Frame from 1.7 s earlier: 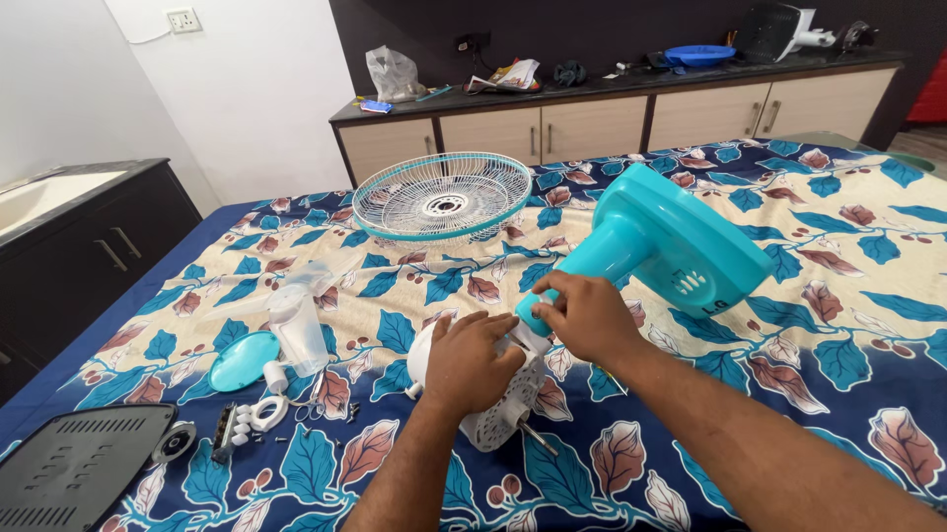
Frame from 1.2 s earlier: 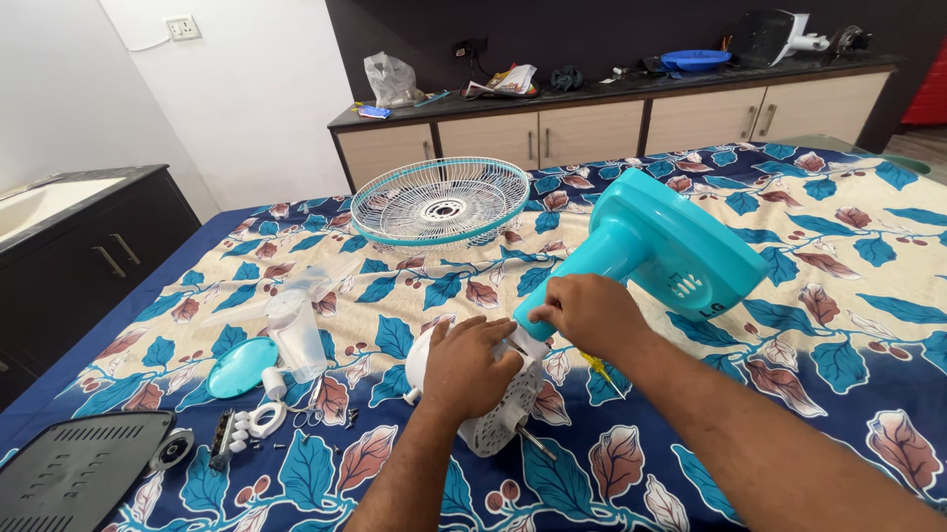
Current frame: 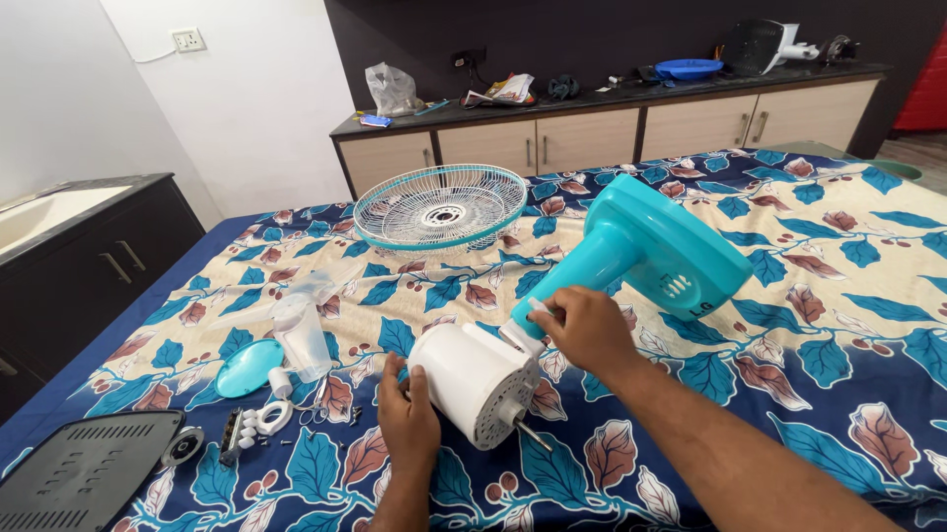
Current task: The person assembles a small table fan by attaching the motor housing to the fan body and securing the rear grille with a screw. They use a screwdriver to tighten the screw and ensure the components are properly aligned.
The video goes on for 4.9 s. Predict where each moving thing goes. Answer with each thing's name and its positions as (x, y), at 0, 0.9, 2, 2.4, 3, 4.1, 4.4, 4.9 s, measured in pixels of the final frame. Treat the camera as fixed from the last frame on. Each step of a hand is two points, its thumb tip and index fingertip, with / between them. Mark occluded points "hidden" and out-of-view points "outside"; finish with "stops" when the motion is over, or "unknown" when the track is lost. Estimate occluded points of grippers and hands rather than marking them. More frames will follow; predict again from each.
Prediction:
right hand: (533, 316)/(550, 313) (561, 297)/(559, 271) (530, 317)/(549, 293) (531, 323)/(545, 306) (535, 320)/(552, 327) (573, 326)/(571, 285) (571, 336)/(577, 305) (563, 350)/(561, 305)

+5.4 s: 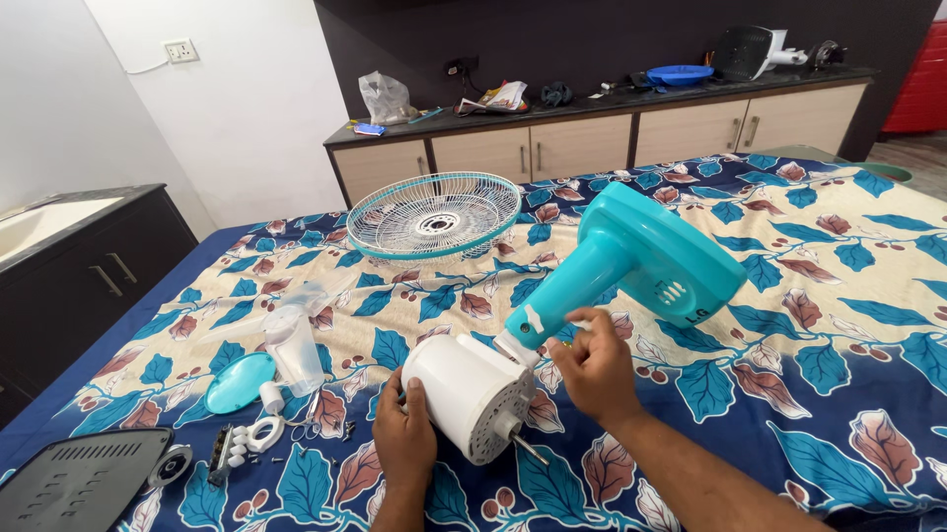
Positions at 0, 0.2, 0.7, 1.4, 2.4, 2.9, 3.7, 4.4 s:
right hand: (552, 344)/(568, 317) (550, 359)/(558, 315) (560, 327)/(575, 313) (553, 354)/(560, 310) (545, 342)/(556, 294) (545, 345)/(555, 313) (538, 340)/(530, 315) (544, 331)/(542, 315)

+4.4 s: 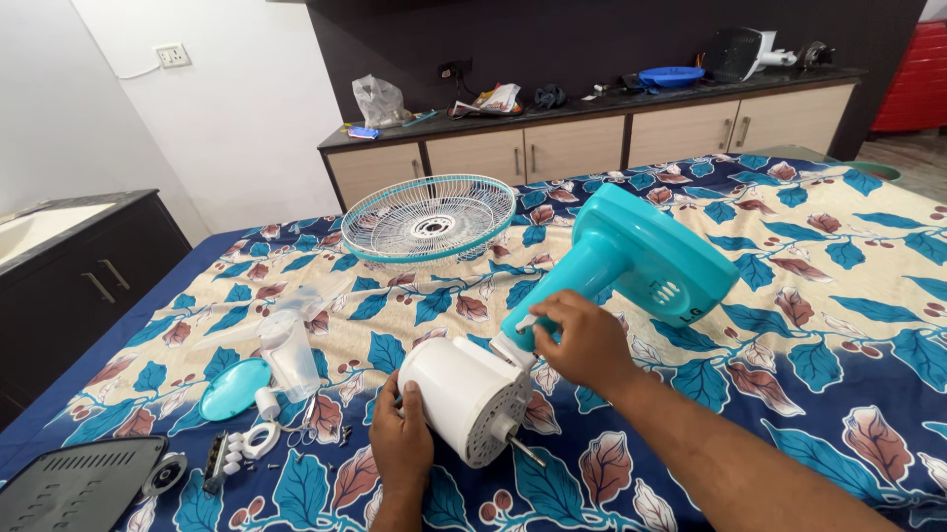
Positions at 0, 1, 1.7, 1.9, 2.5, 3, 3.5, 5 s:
teal fan body with white motor housing: (576, 275) (578, 274) (576, 274) (577, 273) (577, 276) (587, 274) (597, 246) (588, 261)
white wing knob: (527, 322) (529, 323) (526, 319) (530, 319) (534, 267) stops
left hand: (409, 383)/(402, 371) (410, 383)/(403, 372) (409, 382)/(403, 371) (409, 383)/(402, 371) (472, 450)/(389, 363) (478, 442)/(420, 337) (458, 343)/(446, 262) (448, 353)/(420, 312)
right hand: (538, 331)/(536, 316) (535, 334)/(526, 311) (528, 328)/(528, 314) (522, 336)/(545, 292) (677, 285)/(756, 258) (686, 293)/(713, 277) (687, 280)/(722, 266) (692, 296)/(744, 278)

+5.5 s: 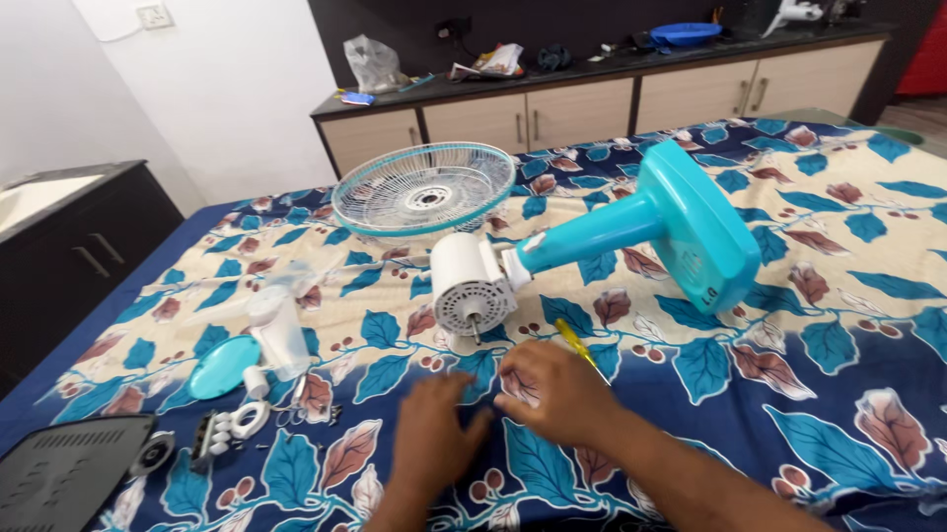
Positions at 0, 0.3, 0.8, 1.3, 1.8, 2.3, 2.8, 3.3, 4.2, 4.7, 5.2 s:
teal fan body with white motor housing: (592, 236) (592, 236) (592, 236) (592, 236) (592, 236) (592, 236) (592, 236) (584, 238) (573, 253) (570, 269) (564, 266)
yellow screwdriver: (579, 347) (579, 347) (579, 347) (579, 347) (579, 347) (579, 347) (579, 347) (575, 334) (609, 317) hidden hidden
left hand: (487, 416)/(470, 375) (483, 424)/(474, 397) (335, 433)/(313, 428) (317, 440)/(310, 437) (317, 437)/(314, 415) (490, 372)/(476, 363) (498, 365)/(482, 354) (466, 323)/(486, 327) (432, 309)/(449, 316) (414, 337)/(430, 346) (463, 297)/(500, 297)
right hand: (504, 402)/(509, 375) (485, 420)/(494, 402) (490, 415)/(500, 406) (492, 413)/(498, 405) (493, 408)/(500, 400) (496, 398)/(499, 380) (510, 370)/(508, 362) (572, 356)/(567, 352) (599, 345)/(597, 337) (565, 350)/(568, 321) (550, 316)/(534, 262)

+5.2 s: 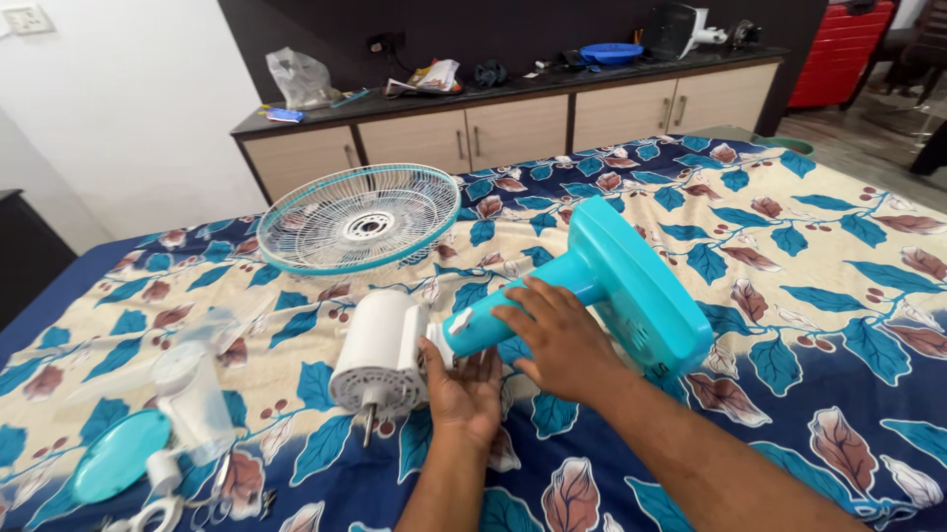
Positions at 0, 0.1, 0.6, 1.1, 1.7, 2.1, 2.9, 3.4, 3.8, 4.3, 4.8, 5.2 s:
teal fan body with white motor housing: (525, 303) (519, 295) (522, 261) (515, 257) (509, 249) (507, 258) (506, 255) (515, 252) (520, 244) (537, 214) (562, 205) (570, 222)
white wing knob: (460, 321) (460, 321) (460, 321) (451, 206) (453, 201) (455, 223) (455, 223) (455, 223) (455, 223) (490, 186) (520, 176) (525, 200)
left hand: (418, 344)/(459, 338) (424, 326)/(452, 313) (439, 292)/(467, 277) (444, 295)/(467, 281) (438, 282)/(457, 275) (436, 294)/(462, 286) (335, 294)/(346, 331) (341, 298)/(384, 311) (338, 289)/(396, 281) (345, 263)/(382, 244) (363, 227)/(404, 214) (356, 294)/(401, 268)
right hand: (516, 366)/(496, 309) (514, 352)/(478, 289) (496, 311)/(477, 256) (469, 271)/(472, 259) (468, 266)/(473, 254) (485, 311)/(459, 257) (487, 313)/(459, 268) (490, 300)/(472, 262) (491, 297)/(475, 252) (496, 230)/(496, 219) (518, 190)/(518, 199) (516, 230)/(530, 211)

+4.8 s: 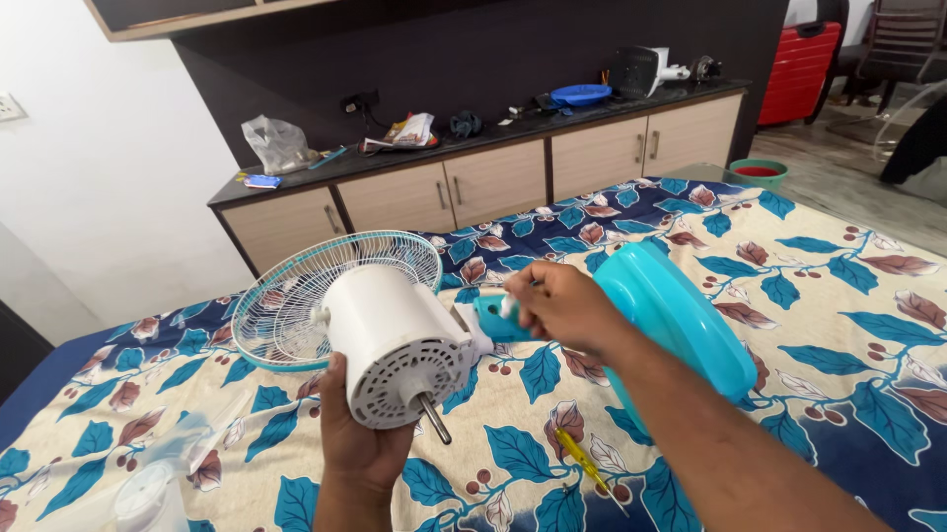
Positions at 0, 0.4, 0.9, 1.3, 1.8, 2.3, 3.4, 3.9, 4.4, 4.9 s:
teal fan body with white motor housing: (559, 313) (569, 335) (590, 406) (595, 437) (586, 440) (570, 437) (590, 438) (592, 441) (577, 423) (575, 448)
white wing knob: (509, 306) (519, 357) outside outside outside outside outside outside outside outside
left hand: (332, 356)/(380, 326) (328, 437)/(380, 388) outside/(373, 516) outside outside outside outside outside outside outside
right hand: (507, 290)/(508, 295) (509, 345)/(522, 319) (531, 507)/(548, 479) (559, 503)/outside outside/(549, 517) outside/(527, 514) outside/(574, 520) (587, 481)/(581, 512) (561, 478)/(559, 509) outside/(549, 519)

